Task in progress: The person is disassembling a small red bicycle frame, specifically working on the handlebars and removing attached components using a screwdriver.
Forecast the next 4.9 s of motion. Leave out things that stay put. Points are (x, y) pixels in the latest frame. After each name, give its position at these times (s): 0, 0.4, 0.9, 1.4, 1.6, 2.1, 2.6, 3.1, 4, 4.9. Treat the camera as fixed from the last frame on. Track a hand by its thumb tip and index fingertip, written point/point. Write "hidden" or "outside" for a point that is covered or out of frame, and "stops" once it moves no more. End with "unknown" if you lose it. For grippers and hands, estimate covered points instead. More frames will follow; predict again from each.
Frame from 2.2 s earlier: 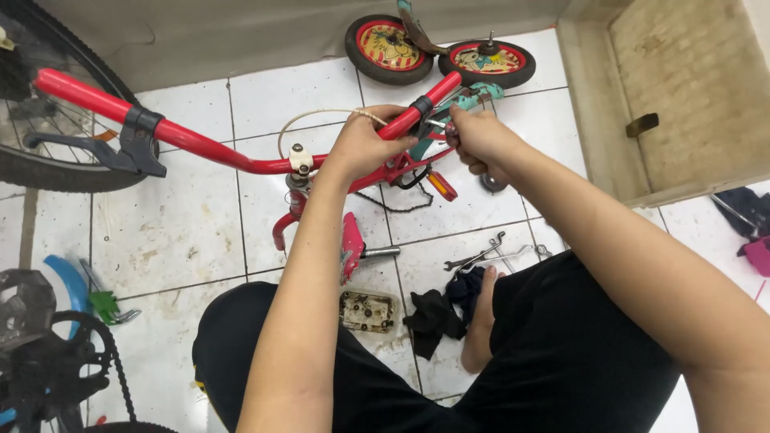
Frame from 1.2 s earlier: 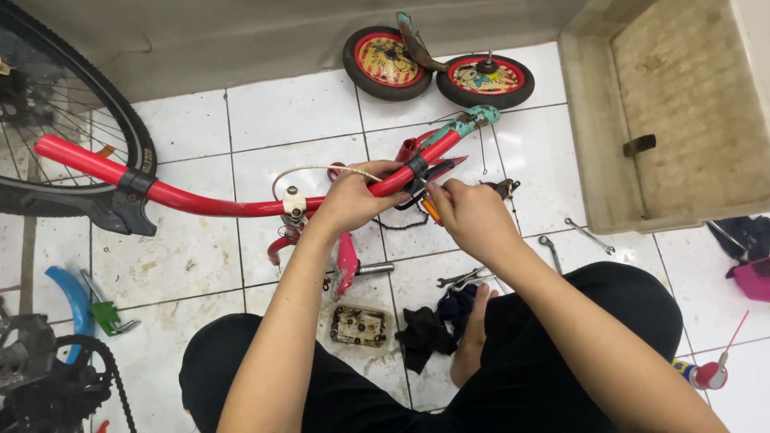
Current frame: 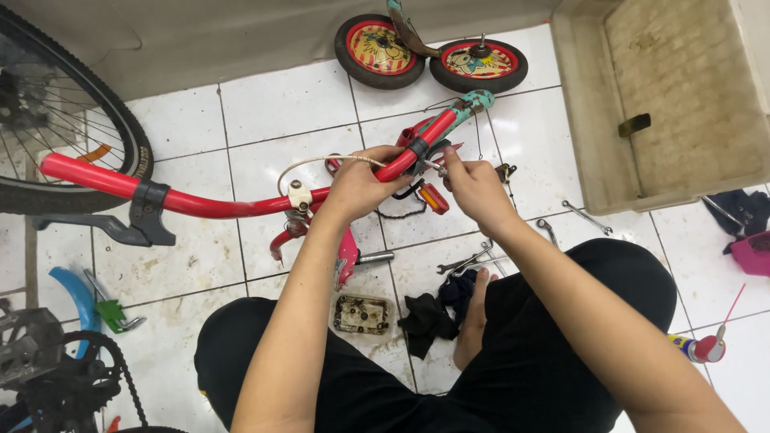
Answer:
screwdriver with clear red handle: (442, 171) (433, 158) (437, 174) (444, 169) (440, 176) (439, 179) (451, 175) (440, 166) (441, 171) (444, 174)
right hand: (448, 148)/(450, 191) (433, 156)/(449, 171) (442, 148)/(441, 188) (434, 162)/(441, 172) (431, 178)/(439, 164) (443, 156)/(440, 195) (443, 175)/(445, 169) (436, 164)/(454, 171) (431, 170)/(451, 168) (441, 173)/(440, 167)

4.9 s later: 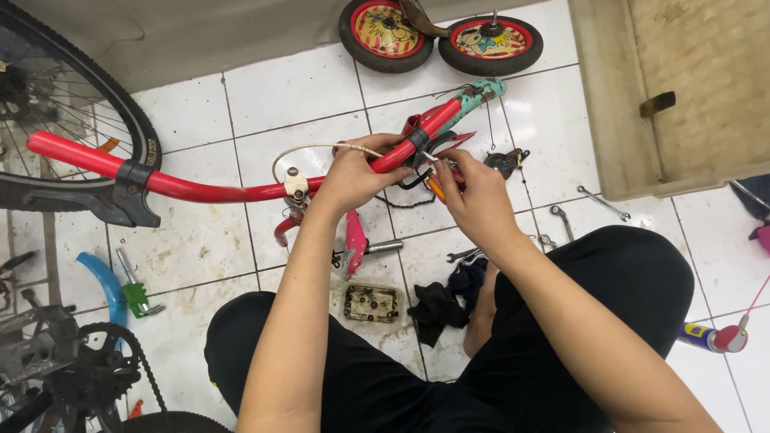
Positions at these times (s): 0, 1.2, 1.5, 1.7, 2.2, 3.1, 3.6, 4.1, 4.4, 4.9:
small red bicycle frame with handlebars: (296, 186) (298, 198) (301, 201) (299, 199) (298, 201) (299, 200) (301, 203) (304, 201) (307, 196) (318, 197)
screwdriver with clear red handle: (443, 165) (483, 188) (480, 213) (463, 192) (453, 191) (435, 191) (441, 181) (447, 186) (459, 202) (463, 211)
left hand: (409, 178)/(403, 144) (408, 191)/(401, 154) (405, 201)/(405, 167) (404, 205)/(403, 170) (398, 205)/(401, 174) (402, 198)/(402, 164) (404, 187)/(402, 157) (400, 192)/(405, 153) (394, 208)/(396, 172) (395, 214)/(403, 195)
right hand: (439, 164)/(440, 157) (494, 187)/(474, 190) (484, 229)/(477, 202) (468, 204)/(464, 181) (458, 203)/(453, 182) (446, 199)/(438, 189) (438, 189)/(442, 183) (449, 193)/(455, 176) (459, 208)/(468, 200) (463, 217)/(468, 202)

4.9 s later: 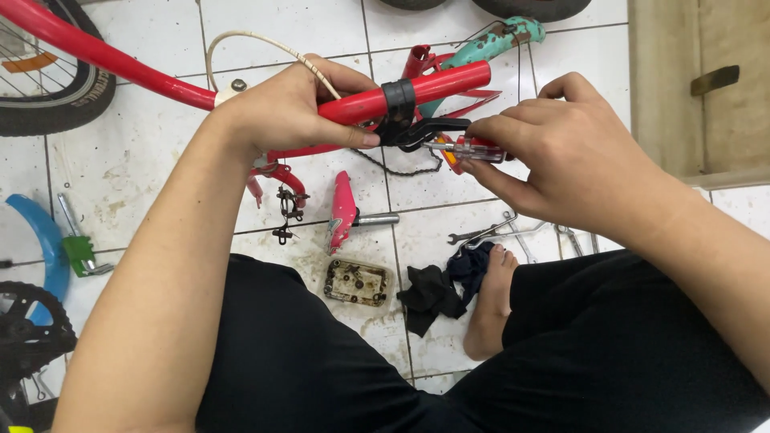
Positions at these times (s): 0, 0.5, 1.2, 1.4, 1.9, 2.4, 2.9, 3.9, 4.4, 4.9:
small red bicycle frame with handlebars: (233, 101) (239, 99) (236, 121) (234, 122) stops
screwdriver with clear red handle: (473, 149) (465, 143) (462, 98) (464, 95) (463, 94) (456, 95) (469, 87) (465, 92) stops
left hand: (364, 148)/(380, 120) (373, 144)/(389, 101) (391, 115)/(399, 66) (388, 111)/(395, 69) (389, 109)/(393, 62) (388, 110)/(394, 61) (375, 114)/(388, 78) (381, 114)/(381, 97) (386, 113)/(385, 92) (386, 113)/(391, 73)
right hand: (473, 159)/(483, 134) (464, 156)/(469, 127) (457, 102)/(468, 78) (453, 98)/(468, 74) (455, 102)/(466, 78) (453, 103)/(462, 79) (460, 106)/(473, 100) (458, 104)/(474, 84) stops

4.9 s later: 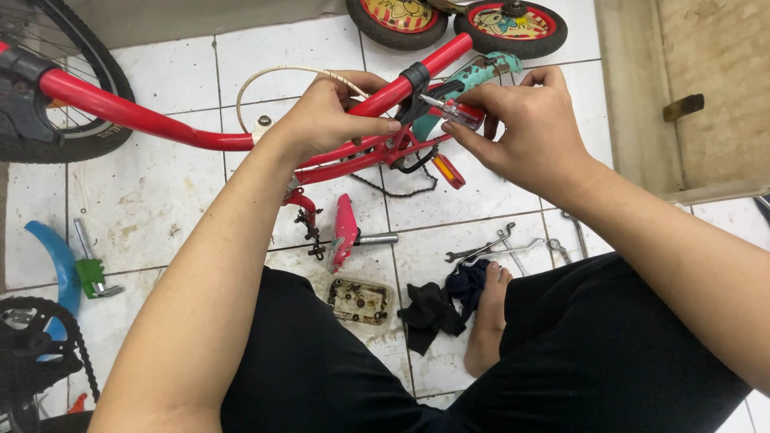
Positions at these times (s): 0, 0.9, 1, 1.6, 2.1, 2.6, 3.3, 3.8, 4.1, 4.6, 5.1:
screwdriver with clear red handle: (457, 112) (447, 99) (454, 97) (451, 103) (438, 103) (442, 97) (436, 98) (445, 104) (447, 109) stops
left hand: (390, 131)/(393, 99) (387, 122)/(400, 77) (388, 122)/(397, 80) (378, 132)/(392, 92) (378, 129)/(389, 86) (393, 123)/(392, 80) (402, 116)/(397, 72) (389, 118)/(388, 74) (379, 132)/(387, 91) stops
right hand: (452, 122)/(463, 108) (445, 104)/(449, 116) (444, 109)/(456, 113) (455, 114)/(458, 90) (447, 106)/(453, 84) (446, 106)/(453, 109) (431, 107)/(433, 125) (443, 114)/(443, 90) (441, 117)/(444, 91) (441, 119)/(442, 90) (442, 126)/(442, 99)

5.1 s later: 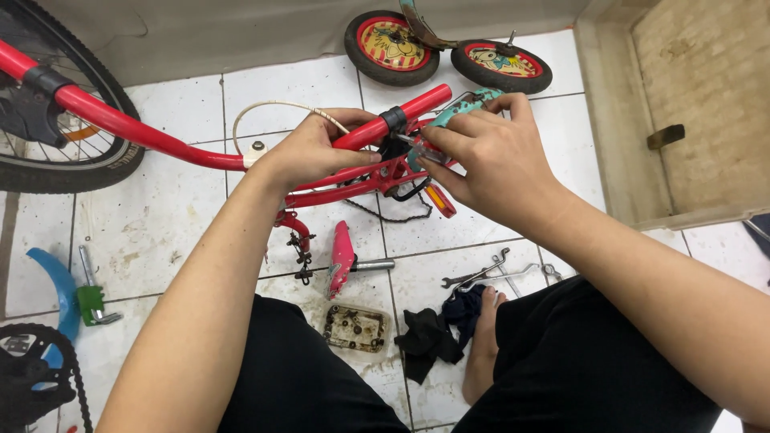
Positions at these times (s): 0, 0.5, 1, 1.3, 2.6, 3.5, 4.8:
screwdriver with clear red handle: (427, 148) (425, 153) (417, 146) (419, 132) (421, 120) (432, 117) (445, 116)
left hand: (372, 166)/(380, 127) (374, 166)/(381, 126) (376, 162)/(381, 123) (376, 149)/(385, 117) (392, 147)/(390, 110) stops
right hand: (428, 161)/(427, 137) (425, 162)/(426, 140) (425, 152)/(421, 138) (424, 137)/(421, 118) (419, 111)/(447, 124) (434, 116)/(435, 113) (444, 124)/(443, 109)

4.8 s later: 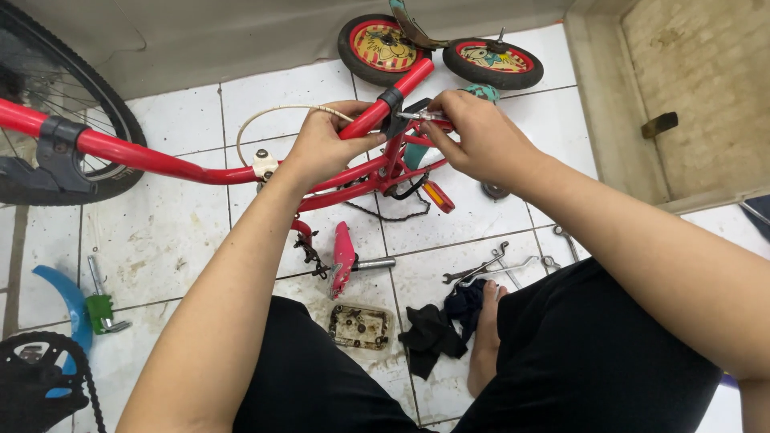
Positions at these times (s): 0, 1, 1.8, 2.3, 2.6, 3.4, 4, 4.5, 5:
screwdriver with clear red handle: (432, 117) (410, 113) (425, 107) (417, 108) (428, 113) (427, 109) (413, 110) (431, 113) (416, 114)
right hand: (431, 124)/(430, 110) (408, 96)/(418, 128) (420, 117)/(424, 104) (405, 97)/(435, 114) (425, 86)/(433, 133) (421, 117)/(425, 93) (412, 101)/(430, 133) (429, 106)/(429, 115) (415, 119)/(429, 117)

